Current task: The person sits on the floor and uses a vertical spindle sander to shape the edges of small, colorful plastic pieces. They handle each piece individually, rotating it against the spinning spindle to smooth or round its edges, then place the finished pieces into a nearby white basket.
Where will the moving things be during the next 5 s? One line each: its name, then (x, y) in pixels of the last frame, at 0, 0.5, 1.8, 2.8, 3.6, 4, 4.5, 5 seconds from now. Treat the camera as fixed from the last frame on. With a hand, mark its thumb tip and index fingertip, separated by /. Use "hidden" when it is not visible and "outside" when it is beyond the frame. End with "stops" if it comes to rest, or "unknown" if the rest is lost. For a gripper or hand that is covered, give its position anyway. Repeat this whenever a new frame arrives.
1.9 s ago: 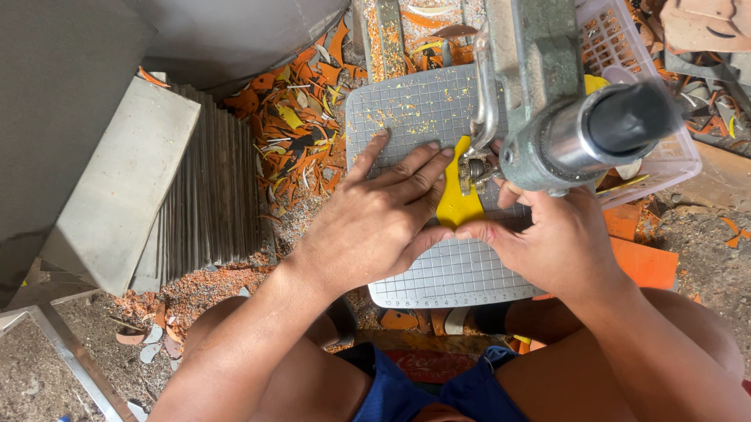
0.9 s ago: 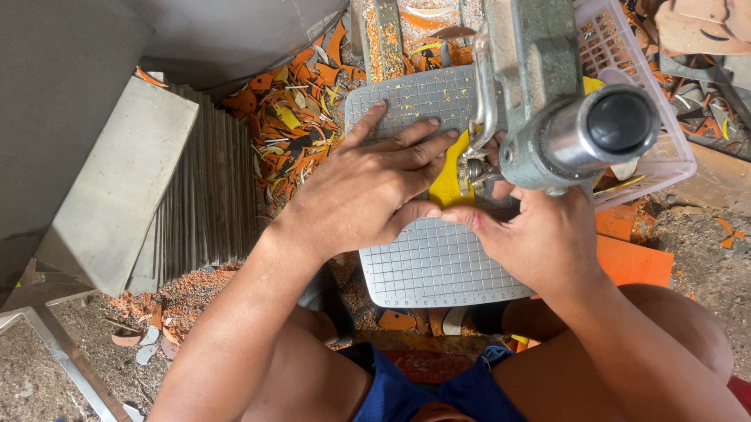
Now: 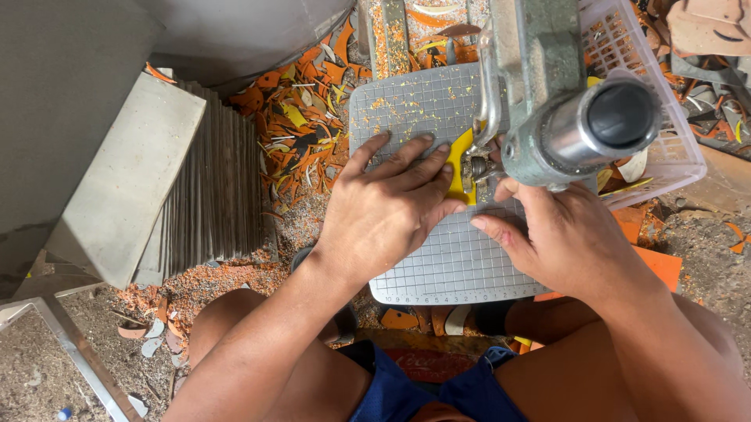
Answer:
yellow curved plastic piece: (460, 170) (461, 162) (458, 174) (463, 159) (459, 166) (463, 153) (460, 146) (461, 131)
left hand: (460, 209)/(441, 181) (461, 203)/(441, 176) (458, 214)/(441, 188) (465, 203)/(448, 182) (456, 210)/(445, 192) (459, 197)/(449, 177) (458, 194)/(449, 173) (457, 175)/(457, 115)
right hand: (481, 228)/(506, 188) (479, 225)/(507, 188) (529, 211)/(529, 198) (488, 218)/(501, 153) (490, 220)/(501, 167) (490, 218)/(501, 174) (492, 212)/(502, 172) (516, 161)/(524, 134)

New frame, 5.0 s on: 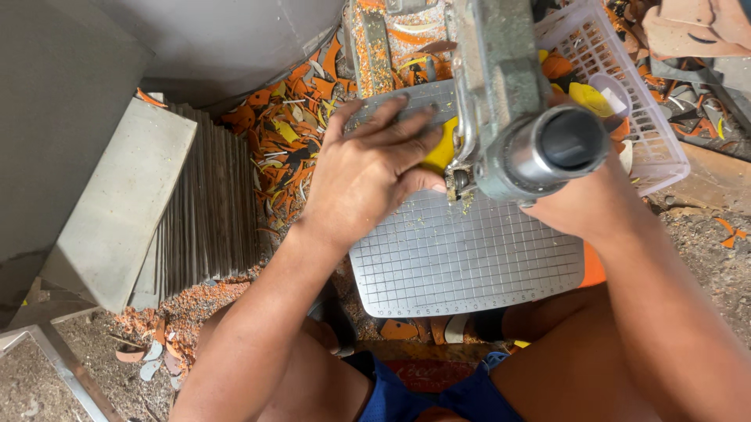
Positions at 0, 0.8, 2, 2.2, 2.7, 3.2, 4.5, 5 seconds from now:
orange curved plastic piece: (439, 328) (439, 328) (473, 278) (456, 252) (466, 240) (468, 232) (459, 224) (454, 217)
left hand: (441, 188)/(438, 130) (378, 206)/(365, 170) (380, 207)/(372, 159) (389, 238)/(379, 201) (457, 297)/(433, 237) (469, 290)/(438, 230) (453, 271)/(436, 216) (443, 260)/(429, 210)
right hand: (498, 172)/(504, 146) (505, 215)/(517, 197) (506, 316)/(476, 306) (498, 312)/(479, 274) (501, 286)/(493, 258) (507, 273)/(493, 251) (491, 260)/(481, 239) (475, 254)/(471, 231)

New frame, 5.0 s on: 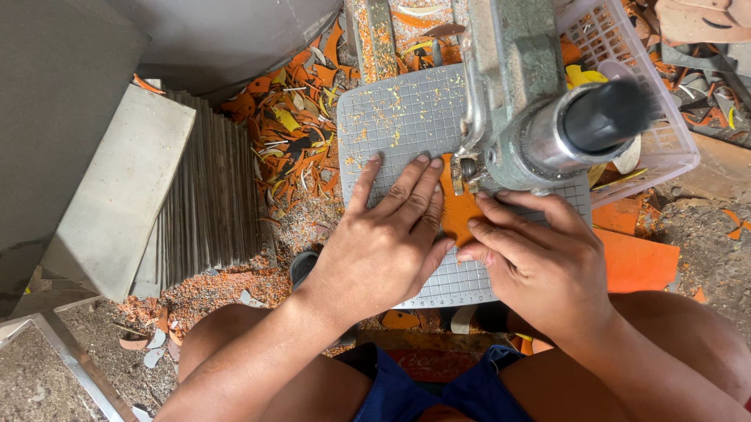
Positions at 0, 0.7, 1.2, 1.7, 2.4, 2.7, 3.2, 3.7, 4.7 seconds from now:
orange curved plastic piece: (458, 204) (452, 197) (451, 192) (450, 184) (448, 176) (448, 170) (447, 162) (448, 154) (415, 81)
left hand: (446, 248)/(432, 197) (434, 234)/(429, 184) (461, 247)/(426, 200) (454, 226)/(432, 189) (441, 214)/(429, 184) (438, 207)/(430, 173) (440, 202)/(432, 166) (441, 195)/(435, 154) (392, 129)/(393, 101)
right hand: (479, 242)/(476, 219) (458, 236)/(474, 215) (488, 225)/(497, 181) (476, 223)/(486, 152) (470, 216)/(485, 142) (470, 214)/(489, 144) (479, 208)/(488, 157) (482, 206)/(491, 160) (543, 157)/(536, 136)

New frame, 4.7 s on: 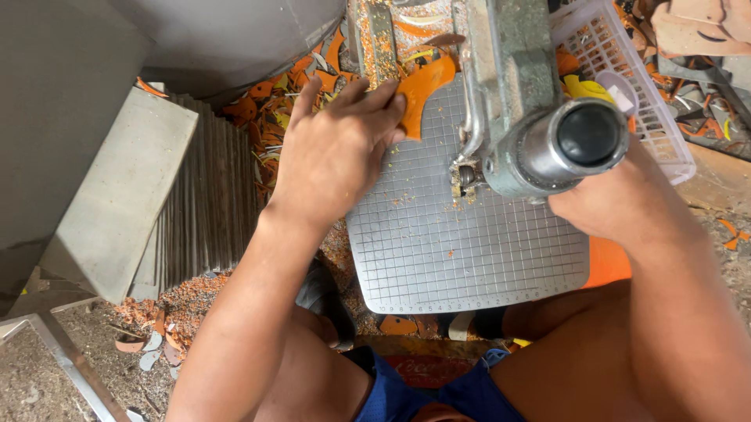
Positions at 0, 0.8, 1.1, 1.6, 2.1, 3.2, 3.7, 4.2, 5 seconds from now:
orange curved plastic piece: (420, 91) (471, 248) hidden hidden hidden hidden hidden hidden hidden
orange curved plastic piece: hidden hidden hidden hidden hidden (503, 300) (480, 242) (479, 233) (478, 228)
left hand: (396, 138)/(398, 110) (435, 261)/(425, 229) (421, 253)/(408, 225) (417, 265)/(411, 230) (406, 272)/(407, 230) (411, 256)/(408, 226) (432, 271)/(423, 255) (463, 281)/(446, 234) (465, 277)/(448, 232)
right hand: (545, 166)/(538, 147) (507, 264)/(500, 265) (655, 133)/(681, 132) (636, 99)/(664, 86) (423, 306)/(430, 295) (526, 318)/(514, 306) (539, 279)/(515, 257) (517, 284)/(501, 249) (504, 281)/(501, 248)

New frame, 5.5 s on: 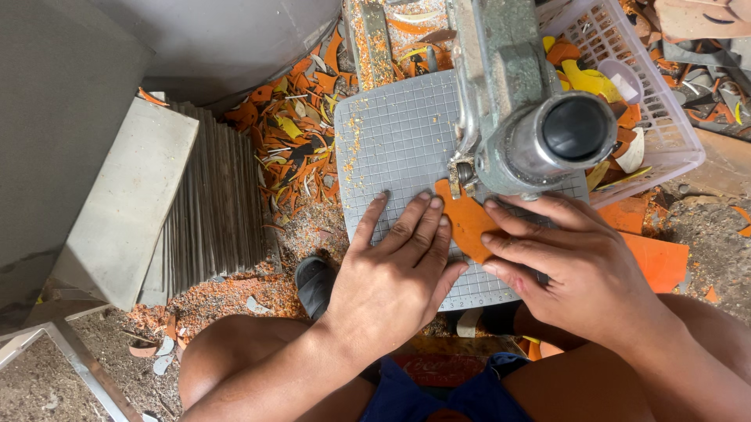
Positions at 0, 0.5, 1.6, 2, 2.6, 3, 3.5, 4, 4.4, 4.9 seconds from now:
orange curved plastic piece: (467, 222) (463, 219) (455, 209) (451, 203) (452, 205) (450, 200) (445, 191) (446, 189) (446, 179) (449, 172)
left hand: (459, 269)/(441, 226) (457, 261)/(437, 224) (443, 245)/(429, 210) (437, 242)/(429, 204) (457, 252)/(424, 210) (462, 241)/(424, 204) (449, 231)/(421, 191) (447, 227)/(424, 185) (453, 216)/(427, 175) (449, 208)/(432, 182)
right hand: (498, 271)/(493, 243) (493, 270)/(487, 239) (470, 257)/(473, 233) (463, 255)/(467, 226) (497, 235)/(502, 199) (488, 237)/(493, 194) (478, 229)/(496, 199) (476, 227)/(495, 192) (476, 218)/(493, 167) (481, 215)/(494, 185)

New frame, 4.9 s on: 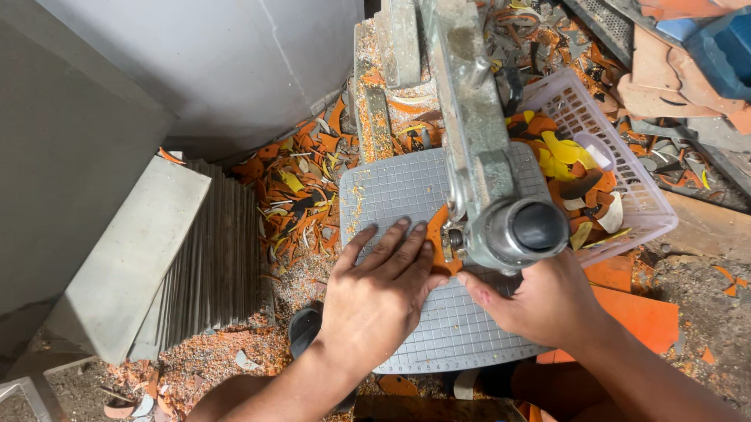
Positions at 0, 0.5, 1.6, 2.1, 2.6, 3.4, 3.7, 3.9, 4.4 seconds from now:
orange curved plastic piece: (439, 244) (436, 240) (433, 230) (434, 229) (435, 219) (399, 288) (437, 316) (545, 233) hidden
left hand: (438, 279)/(423, 254) (429, 274)/(421, 248) (430, 267)/(423, 235) (427, 263)/(426, 233) (428, 257)/(428, 236) (367, 324)/(378, 311) (396, 315)/(421, 289) (405, 325)/(402, 274) (401, 327)/(401, 278)
right hand: (469, 283)/(480, 256) (462, 281)/(478, 256) (467, 277)/(477, 258) (469, 283)/(479, 258) (464, 281)/(477, 250) (558, 190)/(573, 169) (466, 340)/(469, 324) (559, 263)/(569, 235) (518, 343)/(513, 327)

